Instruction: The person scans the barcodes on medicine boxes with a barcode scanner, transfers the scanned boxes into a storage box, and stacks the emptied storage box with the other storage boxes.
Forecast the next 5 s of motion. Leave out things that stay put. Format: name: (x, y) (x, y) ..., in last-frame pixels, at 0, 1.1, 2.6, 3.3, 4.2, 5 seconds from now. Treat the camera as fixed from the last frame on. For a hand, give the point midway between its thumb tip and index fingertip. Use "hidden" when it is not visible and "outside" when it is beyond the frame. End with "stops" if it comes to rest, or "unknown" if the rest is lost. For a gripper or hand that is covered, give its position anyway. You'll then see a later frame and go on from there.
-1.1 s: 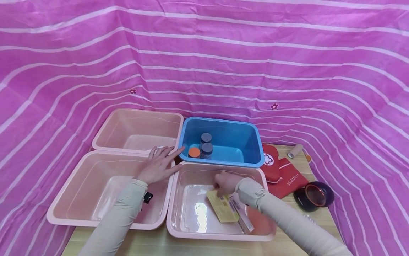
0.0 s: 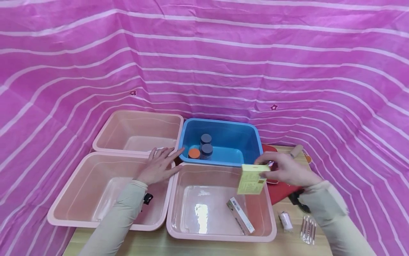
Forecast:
yellow medicine box: (252, 180) (298, 192) (298, 192) (284, 182) (233, 149) (164, 129)
right hand: (256, 173) (306, 189) (306, 189) (291, 178) (234, 144) (162, 123)

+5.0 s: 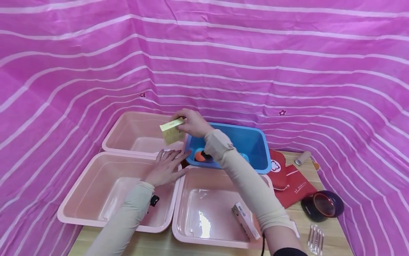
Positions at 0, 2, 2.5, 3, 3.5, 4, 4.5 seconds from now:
yellow medicine box: (173, 132) (167, 145) stops
white and green medicine box: (246, 221) hidden (246, 222) (246, 222) (238, 210) (241, 196) (248, 183)

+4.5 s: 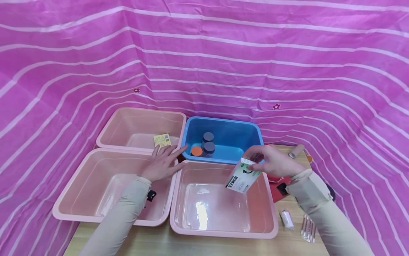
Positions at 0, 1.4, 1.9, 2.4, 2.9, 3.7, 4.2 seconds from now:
white and green medicine box: (243, 176) (301, 184) (300, 189) (299, 192) (298, 186) (265, 152) (230, 137)
right hand: (244, 165) (306, 177) (306, 185) (304, 187) (303, 181) (275, 147) (234, 129)

